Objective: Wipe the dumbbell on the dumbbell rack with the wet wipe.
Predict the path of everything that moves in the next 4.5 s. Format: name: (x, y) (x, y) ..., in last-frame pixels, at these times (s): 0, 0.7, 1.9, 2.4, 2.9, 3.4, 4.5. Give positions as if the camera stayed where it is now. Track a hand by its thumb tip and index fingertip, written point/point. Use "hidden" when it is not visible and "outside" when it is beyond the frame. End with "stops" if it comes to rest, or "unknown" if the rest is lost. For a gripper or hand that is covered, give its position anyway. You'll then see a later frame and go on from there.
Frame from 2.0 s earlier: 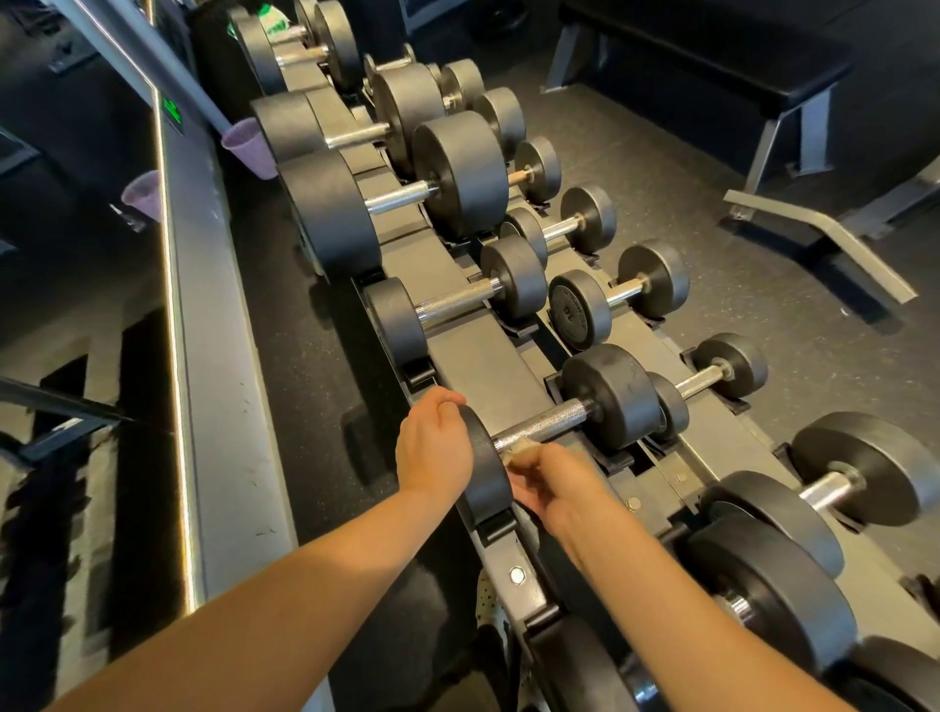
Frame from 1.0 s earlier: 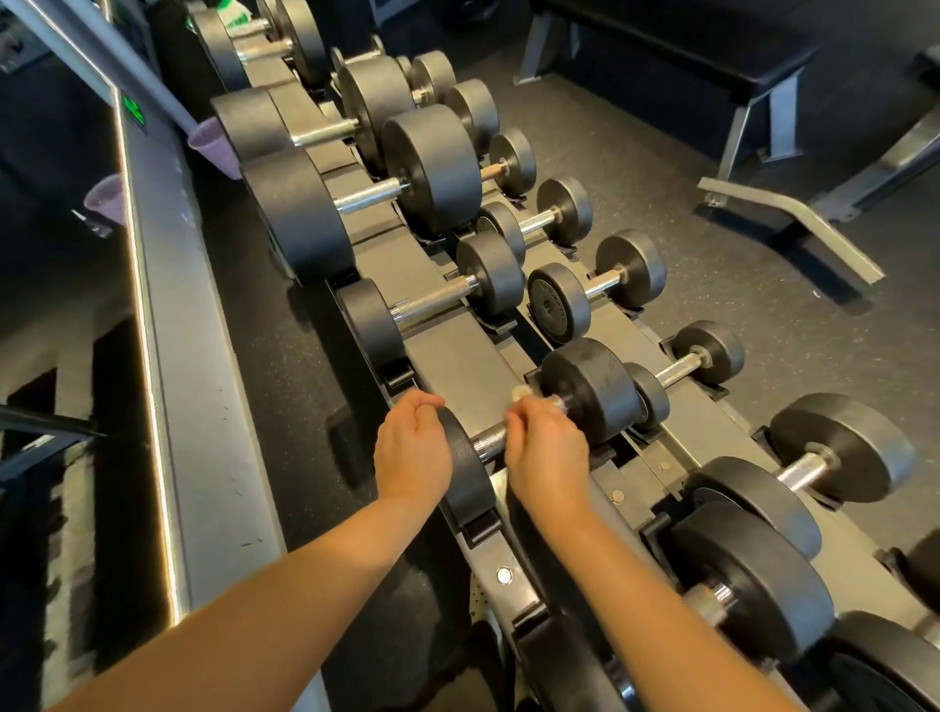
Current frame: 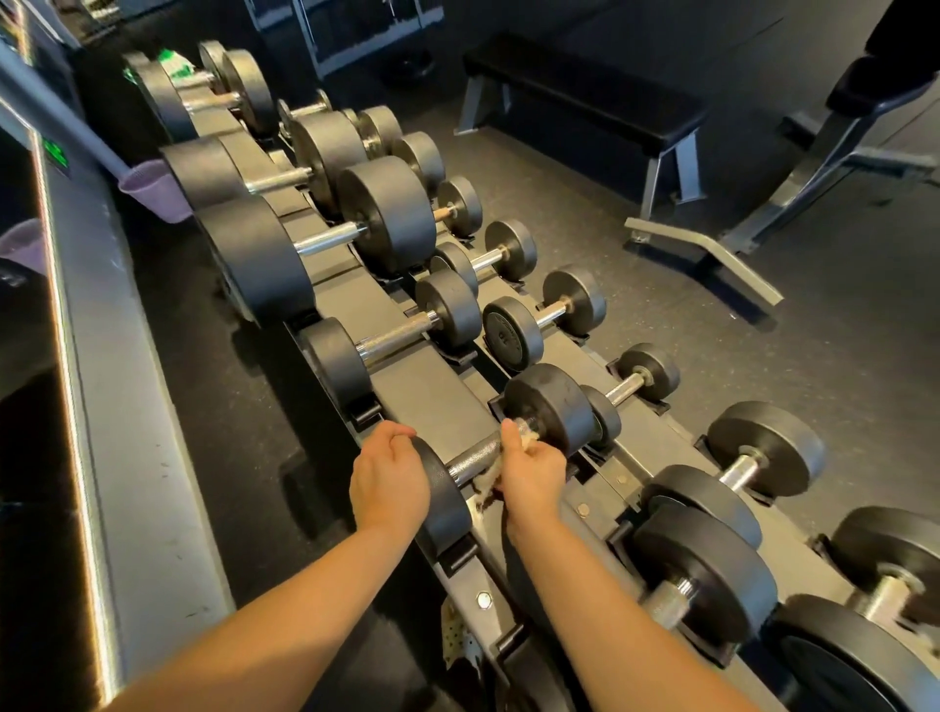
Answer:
crumpled off-white wet wipe: (514, 445) (495, 457) (430, 306) (427, 319) stops
left hand: (393, 434)/(414, 428) (495, 419)/(499, 386) (426, 294)/(421, 303) (426, 313)/(434, 326) (430, 339)/(439, 332) (442, 314)/(416, 301) (431, 312)/(417, 310)
right hand: (512, 425)/(502, 444) (488, 401)/(466, 435) (470, 279)/(461, 282) (470, 291)/(463, 277) (470, 290)/(465, 277) (433, 322)/(427, 321) (436, 321)/(411, 333)

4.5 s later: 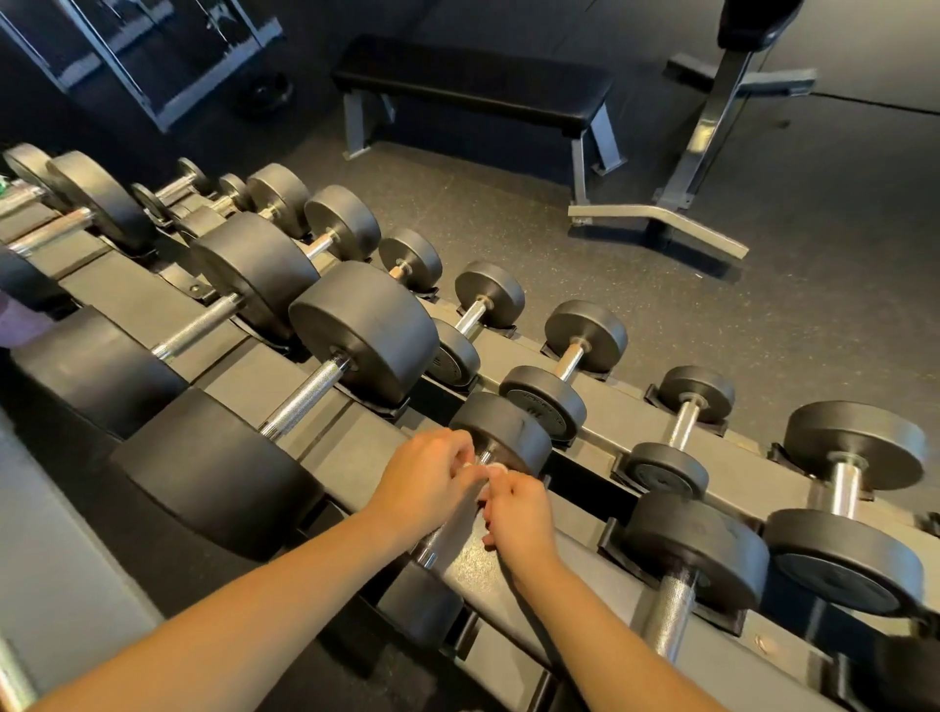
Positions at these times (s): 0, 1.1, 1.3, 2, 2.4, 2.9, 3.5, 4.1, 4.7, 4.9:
crumpled off-white wet wipe: (491, 468) (445, 553) (470, 472) (456, 445) (468, 465) (455, 477) (431, 517) (440, 511) (499, 472) (491, 452)
left hand: (490, 461)/(474, 467) (435, 524)/(426, 529) (471, 468)/(459, 473) (475, 457)/(467, 454) (468, 455)/(457, 478) (440, 486)/(439, 496) (425, 511)/(429, 516) (428, 516)/(432, 527) (489, 473)/(496, 483) (486, 459)/(498, 458)
right hand: (495, 465)/(472, 495) (446, 527)/(444, 561) (486, 454)/(476, 491) (466, 454)/(457, 477) (459, 397)/(467, 395) (469, 397)/(474, 391) (472, 398)/(476, 395) (477, 397)/(480, 393) (504, 472)/(485, 495) (487, 464)/(466, 481)

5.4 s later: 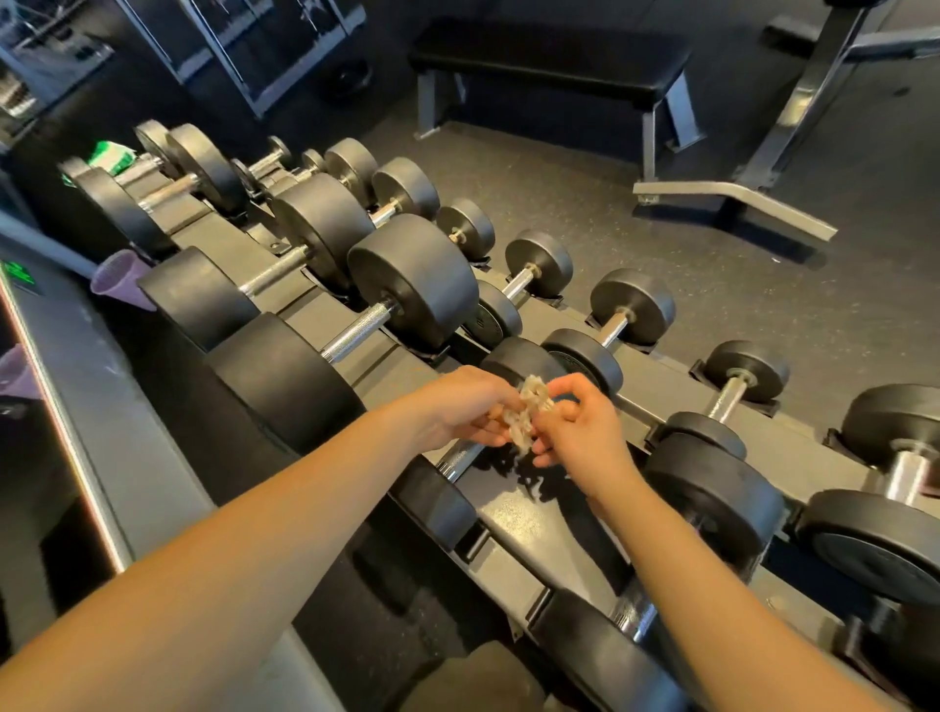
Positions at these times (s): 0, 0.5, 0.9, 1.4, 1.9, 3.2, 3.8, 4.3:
crumpled off-white wet wipe: (527, 411) (529, 425) (501, 433) (455, 459) hidden (461, 475) (463, 480) hidden
left hand: (524, 406)/(528, 412) (514, 411)/(536, 404) (475, 496)/(416, 421) (473, 523)/(412, 422) (473, 520)/(422, 436) stops
right hand: (536, 406)/(537, 398) (523, 422)/(521, 427) (500, 436)/(485, 449) (455, 461)/(446, 467) (432, 477)/(441, 482) (459, 480)/(438, 463) (453, 481)/(455, 478) (441, 455)/(445, 468)

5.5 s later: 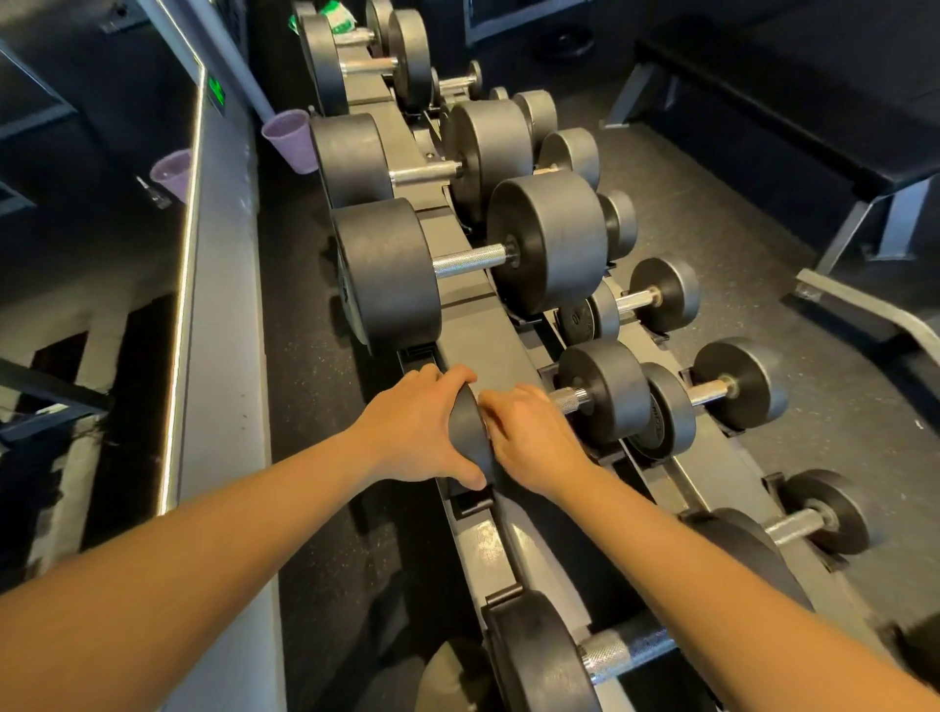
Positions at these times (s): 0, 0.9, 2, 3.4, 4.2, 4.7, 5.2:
crumpled off-white wet wipe: hidden (551, 395) (502, 296) (501, 271) (500, 280) (501, 264) (501, 247)
left hand: (490, 475)/(480, 378) (491, 476)/(480, 372) (507, 304)/(515, 303) (503, 251)/(508, 273) (505, 253)/(501, 274) (482, 261)/(479, 258) (497, 245)/(509, 255)
right hand: (480, 420)/(476, 420) (546, 408)/(547, 407) (504, 312)/(488, 308) (565, 183)/(559, 180) (564, 184)/(559, 180) (564, 181)/(559, 179) (491, 244)/(483, 248)

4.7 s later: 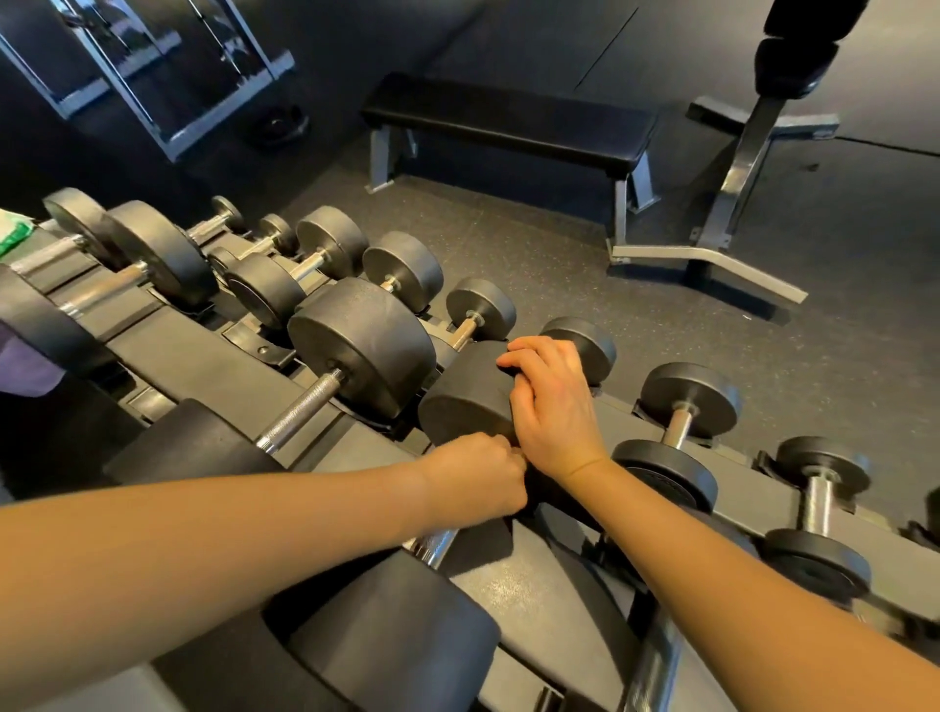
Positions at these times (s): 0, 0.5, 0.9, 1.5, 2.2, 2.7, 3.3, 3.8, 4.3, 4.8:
crumpled off-white wet wipe: (487, 480) (489, 473) (486, 457) (487, 469) (490, 471) (488, 489) hidden hidden hidden hidden
left hand: (463, 488)/(465, 496) (482, 473)/(500, 473) (460, 452)/(465, 462) (489, 414)/(446, 393) (491, 432)/(498, 445) (491, 471)/(489, 481) (376, 506)/(368, 492) (344, 516)/(358, 506) (334, 525)/(354, 511) (339, 527)/(357, 513)
right hand: (522, 373)/(502, 363) (479, 480)/(471, 489) (490, 460)/(466, 463) (490, 462)/(465, 501) (482, 449)/(477, 483) (486, 470)/(477, 460) (460, 563)/(412, 543) (474, 506)/(454, 494) (425, 529)/(417, 535) (443, 562)/(418, 563)

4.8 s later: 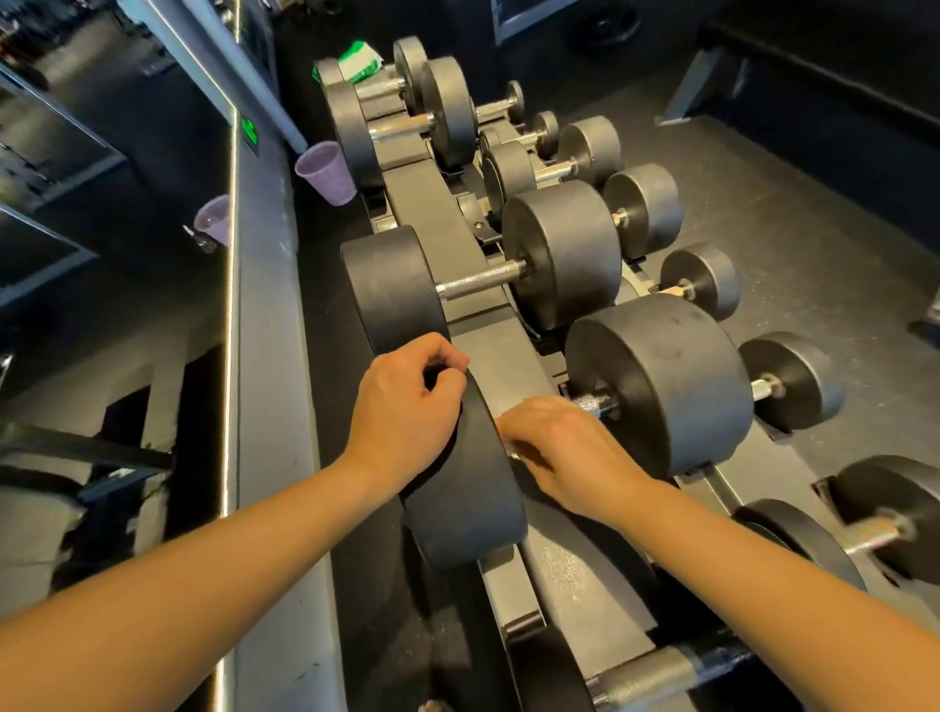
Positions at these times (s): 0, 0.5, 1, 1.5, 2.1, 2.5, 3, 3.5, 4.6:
crumpled off-white wet wipe: hidden (510, 436) (519, 450) (515, 462) (591, 430) (597, 428) (596, 421) (524, 428) hidden
right hand: (513, 453)/(494, 439) (510, 450)/(517, 455) (513, 456)/(510, 449) (504, 475)/(497, 472) (572, 433)/(582, 423) (581, 432)/(599, 426) (598, 409)/(587, 415) (505, 431)/(504, 452) (496, 420)/(510, 431)

